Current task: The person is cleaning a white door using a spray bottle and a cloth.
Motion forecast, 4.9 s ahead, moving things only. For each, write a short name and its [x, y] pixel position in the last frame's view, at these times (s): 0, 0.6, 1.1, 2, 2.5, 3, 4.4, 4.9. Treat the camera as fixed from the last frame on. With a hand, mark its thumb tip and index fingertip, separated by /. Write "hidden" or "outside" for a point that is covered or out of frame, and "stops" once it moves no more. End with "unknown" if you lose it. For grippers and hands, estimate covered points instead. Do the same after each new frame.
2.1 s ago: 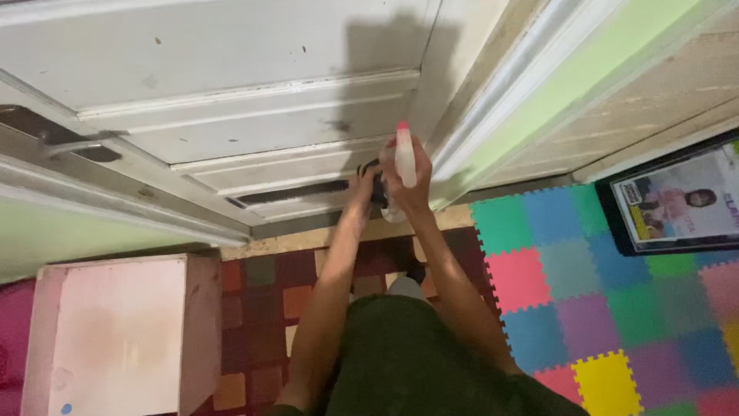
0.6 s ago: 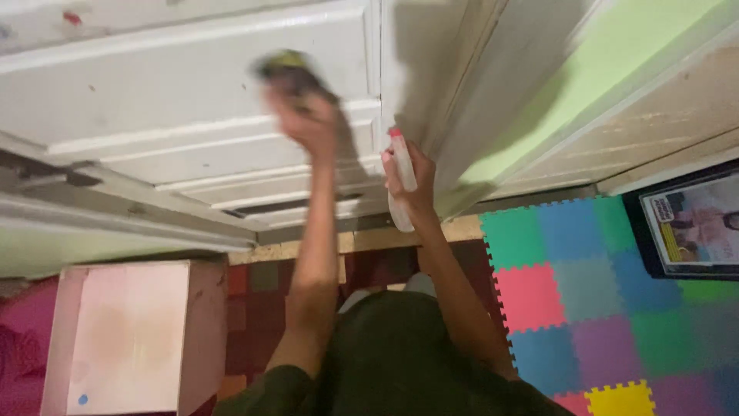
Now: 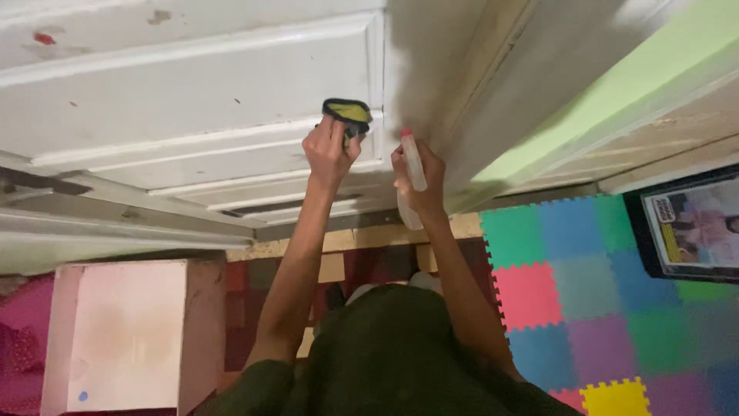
clear spray bottle with red nozzle: [411, 180] [399, 179] [413, 179] [403, 185] [363, 180] [311, 179] [294, 190] [319, 180]
black and yellow cloth: [346, 117] [323, 73] [247, 131] [360, 122] [242, 168] [269, 165] [186, 153] [208, 110]
left hand: [353, 126]/[346, 122] [334, 90]/[321, 76] [259, 132]/[246, 128] [358, 141]/[350, 124] [233, 155]/[225, 162] [256, 161]/[257, 168] [208, 156]/[196, 154] [234, 129]/[223, 116]
right hand: [394, 154]/[395, 153] [383, 156]/[381, 150] [396, 151]/[398, 149] [387, 161]/[388, 158] [344, 158]/[345, 144] [299, 157]/[300, 154] [282, 173]/[280, 171] [307, 172]/[313, 162]

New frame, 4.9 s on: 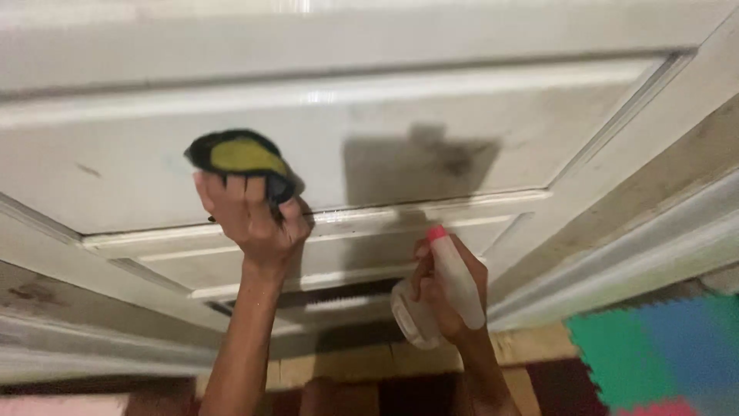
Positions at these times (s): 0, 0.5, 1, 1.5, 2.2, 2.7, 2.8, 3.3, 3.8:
clear spray bottle with red nozzle: [439, 289] [443, 368] [451, 325] [469, 314] [469, 309] [465, 317] [469, 308] [460, 313] [471, 319]
black and yellow cloth: [242, 162] [246, 192] [359, 120] [381, 206] [347, 154] [409, 144] [362, 152] [316, 165] [273, 178]
left hand: [281, 197]/[265, 174] [289, 226]/[262, 189] [379, 164]/[368, 120] [395, 217]/[384, 190] [365, 157]/[372, 122] [405, 173]/[406, 146] [370, 175]/[363, 149] [319, 162]/[327, 165] [339, 141]/[349, 139]
right hand: [418, 271]/[421, 255] [425, 337]/[427, 285] [440, 285]/[428, 281] [459, 274]/[442, 257] [459, 272]/[445, 269] [452, 279]/[444, 259] [459, 270]/[445, 267] [451, 273]/[438, 261] [464, 281]/[451, 270]

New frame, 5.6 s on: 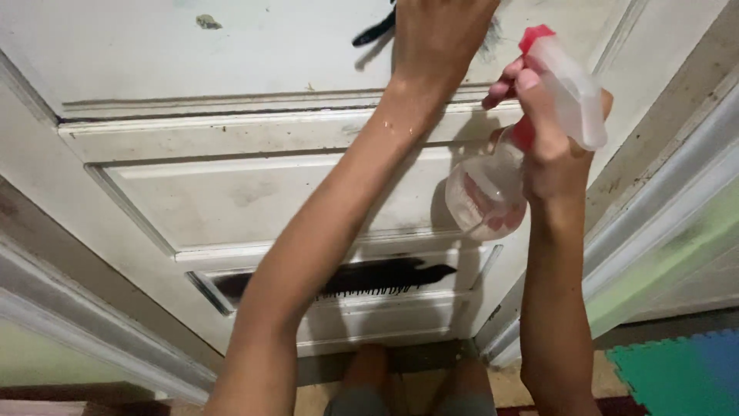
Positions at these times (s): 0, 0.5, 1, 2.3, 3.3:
clear spray bottle with red nozzle: [522, 139] [532, 131] [521, 133] [489, 164] [471, 163]
black and yellow cloth: hidden hidden hidden [290, 28] [260, 105]
right hand: [526, 73]/[507, 68] [528, 75]/[541, 41] [510, 82]/[508, 68] [482, 121]/[474, 104] [464, 115]/[457, 97]

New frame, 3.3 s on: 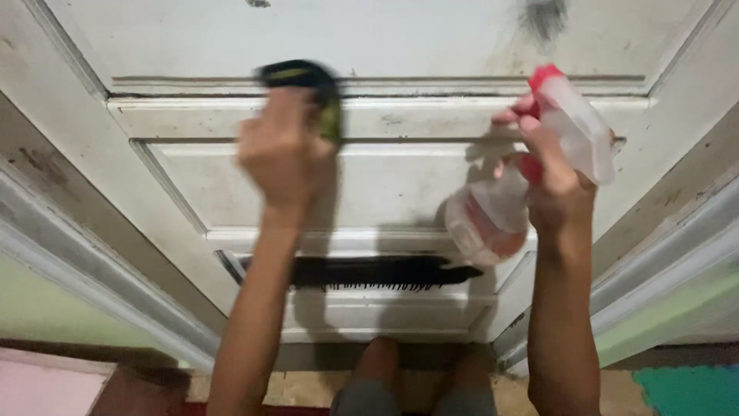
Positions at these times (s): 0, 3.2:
clear spray bottle with red nozzle: [529, 169] [601, 197]
right hand: [528, 119]/[521, 99] [590, 151]/[575, 159]

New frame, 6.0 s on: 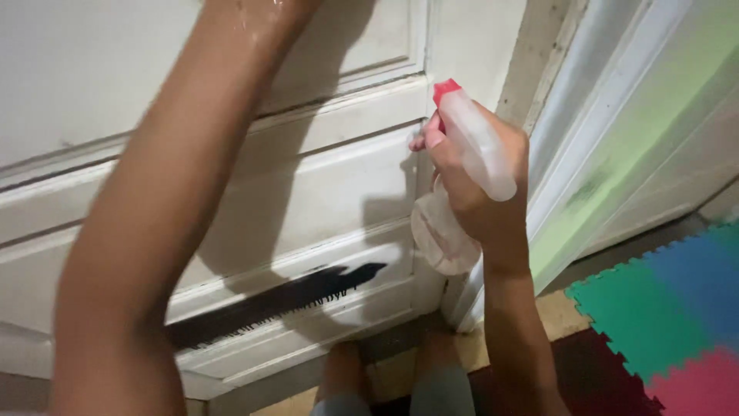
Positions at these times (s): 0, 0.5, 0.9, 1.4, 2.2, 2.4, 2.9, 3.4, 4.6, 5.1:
clear spray bottle with red nozzle: [460, 181] [461, 173] [466, 182] [441, 161] [374, 123] [363, 193] [346, 256] [453, 135] [496, 40] [516, 77]
black and yellow cloth: hidden hidden hidden [424, 32] [414, 10] [418, 45] [496, 36] [517, 28] [484, 94] [509, 30]
left hand: [395, 4]/[399, 3] [401, 36]/[410, 22] [403, 54]/[405, 36] [374, 30]/[342, 17] [430, 166]/[394, 124] [401, 194]/[385, 177] [374, 258]/[347, 204] [506, 132]/[470, 38] outside [541, 68]/[558, 20]
right hand: [434, 129]/[429, 134] [433, 126]/[433, 135] [440, 143]/[440, 151] [459, 114]/[419, 89] [333, 169]/[412, 8] [382, 190]/[413, 14] [472, 61]/[493, 32] [441, 88]/[501, 34] [446, 129]/[472, 85] outside

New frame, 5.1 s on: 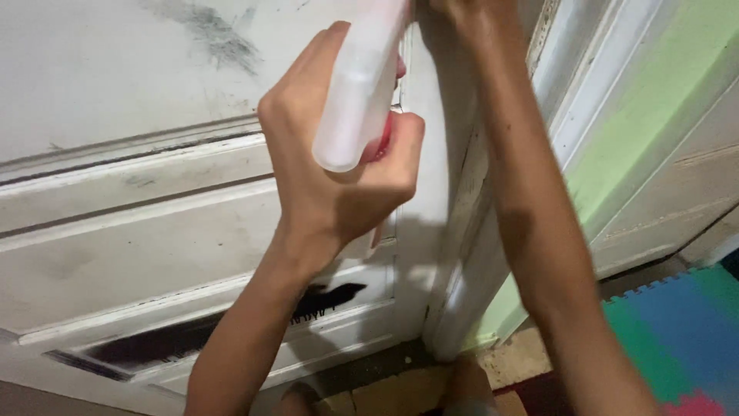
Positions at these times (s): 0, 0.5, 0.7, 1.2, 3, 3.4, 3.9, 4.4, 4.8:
clear spray bottle with red nozzle: [364, 121] [371, 104] [393, 79] [372, 82] [255, 214] [234, 251] [217, 269] [204, 307] [146, 336]
black and yellow cloth: [442, 77] [460, 4] outside outside hidden [380, 118] [341, 128] [273, 165] [387, 109]
left hand: [386, 115]/[388, 77] [408, 82]/[381, 15] [429, 57]/outside [417, 28]/[415, 12] [289, 181]/[263, 134] [255, 212]/[235, 193] [247, 234]/[228, 215] [228, 276]/[212, 256] [176, 305]/[167, 271]
right hand: [402, 46]/outside outside [421, 4]/outside outside unknown

